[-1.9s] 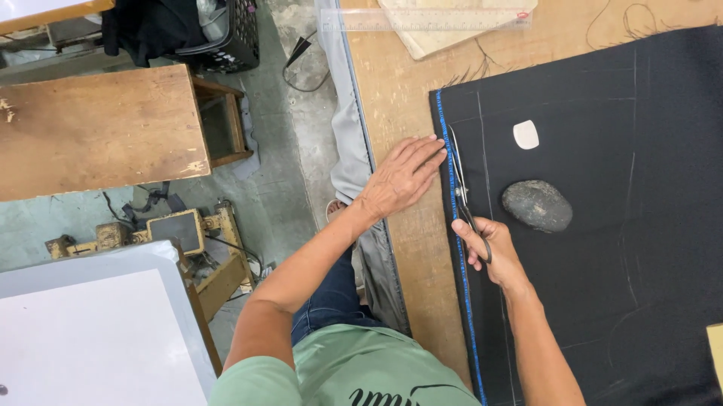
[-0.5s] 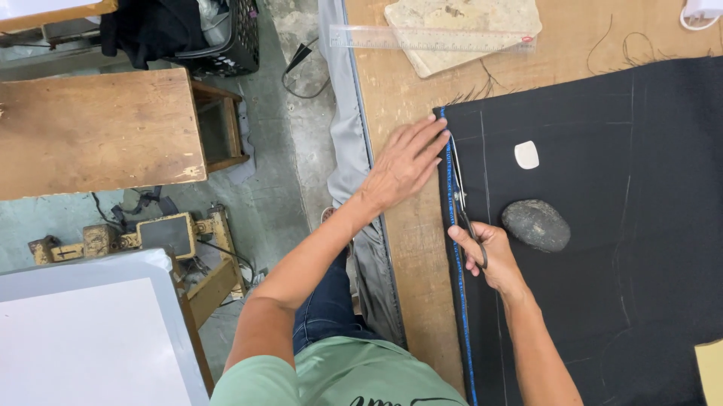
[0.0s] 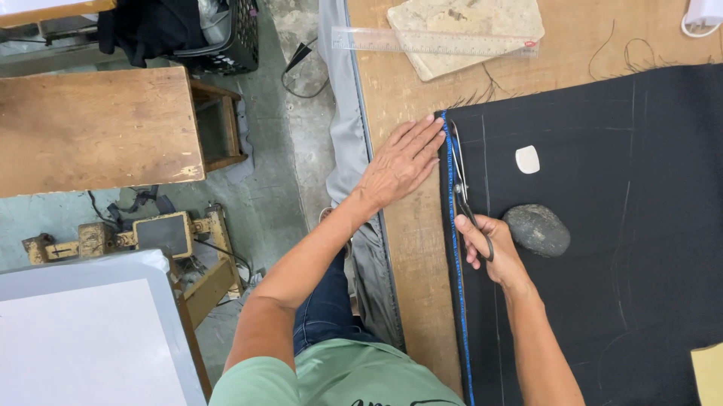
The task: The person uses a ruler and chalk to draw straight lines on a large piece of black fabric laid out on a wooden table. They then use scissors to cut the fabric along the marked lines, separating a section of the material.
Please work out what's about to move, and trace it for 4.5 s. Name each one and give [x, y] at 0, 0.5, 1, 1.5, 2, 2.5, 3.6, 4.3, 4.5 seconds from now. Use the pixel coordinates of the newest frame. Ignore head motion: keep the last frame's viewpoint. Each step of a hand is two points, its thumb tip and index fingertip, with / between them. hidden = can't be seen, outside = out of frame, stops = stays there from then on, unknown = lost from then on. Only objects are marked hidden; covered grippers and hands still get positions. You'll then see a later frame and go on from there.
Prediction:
metal scissors with black handles: [461, 192] [457, 188] [457, 175] [458, 236] outside outside outside stops
black fabric strip with blue lettering: [458, 276] [458, 276] [458, 276] [464, 232] [485, 303] [479, 318] [478, 307] stops
left hand: [439, 160]/[447, 133] [440, 160]/[447, 133] [438, 160]/[447, 132] [438, 155]/[450, 140] [492, 365]/[506, 372] outside outside outside outside
right hand: [458, 216]/[467, 245] [448, 218]/[464, 241] [445, 200]/[458, 227] [438, 265]/[457, 279] outside outside outside outside outside

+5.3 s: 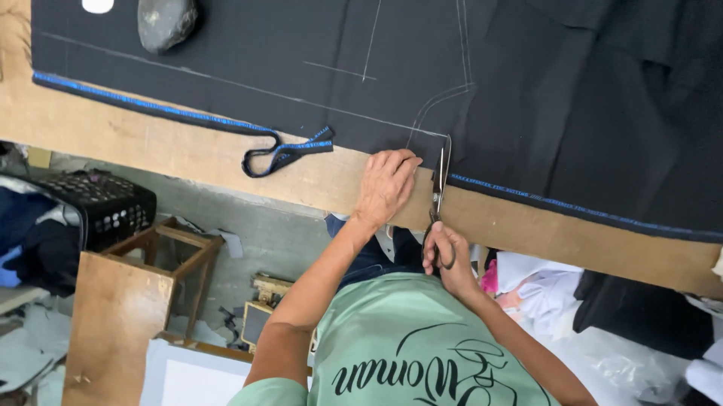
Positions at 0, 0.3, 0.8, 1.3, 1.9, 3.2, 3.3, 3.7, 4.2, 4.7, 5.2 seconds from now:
metal scissors with black handles: [437, 198] [429, 200] [429, 198] [431, 197] [487, 180] [502, 138] stops
left hand: [411, 171]/[419, 163] [409, 171]/[418, 161] [409, 169]/[418, 161] [410, 168]/[419, 160] [430, 182]/[428, 162] stops
right hand: [437, 220]/[427, 247] [424, 219]/[416, 245] [420, 217]/[416, 243] [425, 218]/[420, 244] [512, 186]/[523, 215] [530, 161]/[564, 142] [533, 157]/[565, 140] [533, 158]/[564, 142] [533, 158]/[566, 141] [530, 161]/[564, 146] [529, 165]/[562, 150]

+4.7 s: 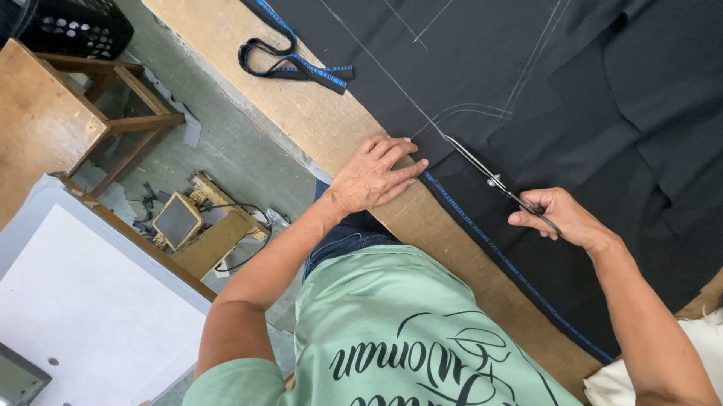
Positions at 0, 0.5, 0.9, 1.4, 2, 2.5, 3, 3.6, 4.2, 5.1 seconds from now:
metal scissors with black handles: [497, 182] [494, 182] [488, 177] [486, 176] [484, 173] [484, 173] [485, 173] [486, 176] [465, 207] [389, 218]
left hand: [411, 179]/[426, 162] [410, 178]/[425, 162] [410, 178]/[424, 161] [410, 177]/[426, 160] [410, 177]/[424, 160] [412, 176]/[423, 162] [412, 177]/[422, 162] [412, 177]/[422, 163] [437, 164]/[455, 121] [426, 121]/[433, 121]
right hand: [507, 216]/[543, 220] [504, 219]/[539, 223] [494, 215]/[534, 218] [489, 218]/[533, 217] [490, 212]/[527, 216] [491, 218]/[516, 220] [491, 218]/[515, 221] [492, 219]/[516, 222] [454, 244]/[478, 262] [357, 229]/[347, 258]

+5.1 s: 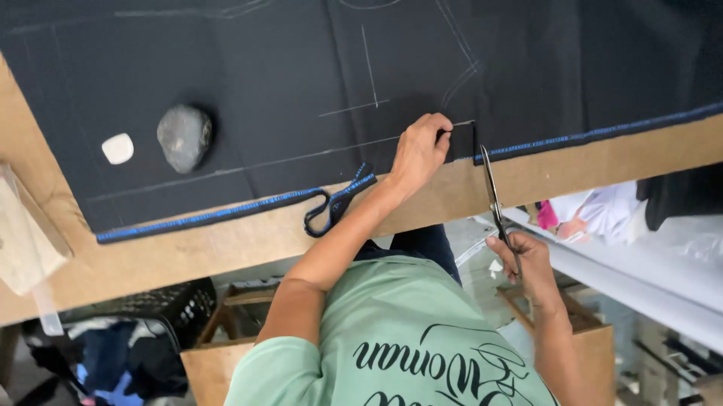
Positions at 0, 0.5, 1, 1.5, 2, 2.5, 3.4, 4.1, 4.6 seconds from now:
metal scissors with black handles: [496, 209] [496, 205] [493, 209] [456, 195] [452, 182] [450, 183] [448, 183] [449, 176] [448, 176]
left hand: [445, 135]/[449, 129] [471, 145]/[473, 130] [464, 144]/[460, 142] [431, 141]/[432, 141] [429, 138]/[432, 136] [428, 137]/[431, 135] [427, 136]/[430, 136] [428, 138]/[430, 135] [434, 119]/[459, 81]
right hand: [488, 239]/[505, 261] [485, 232]/[495, 256] [478, 235]/[484, 258] [450, 223]/[459, 244] [443, 212]/[454, 232] [438, 213]/[449, 231] [434, 216]/[447, 233] [436, 204]/[446, 225] [440, 203]/[447, 227]

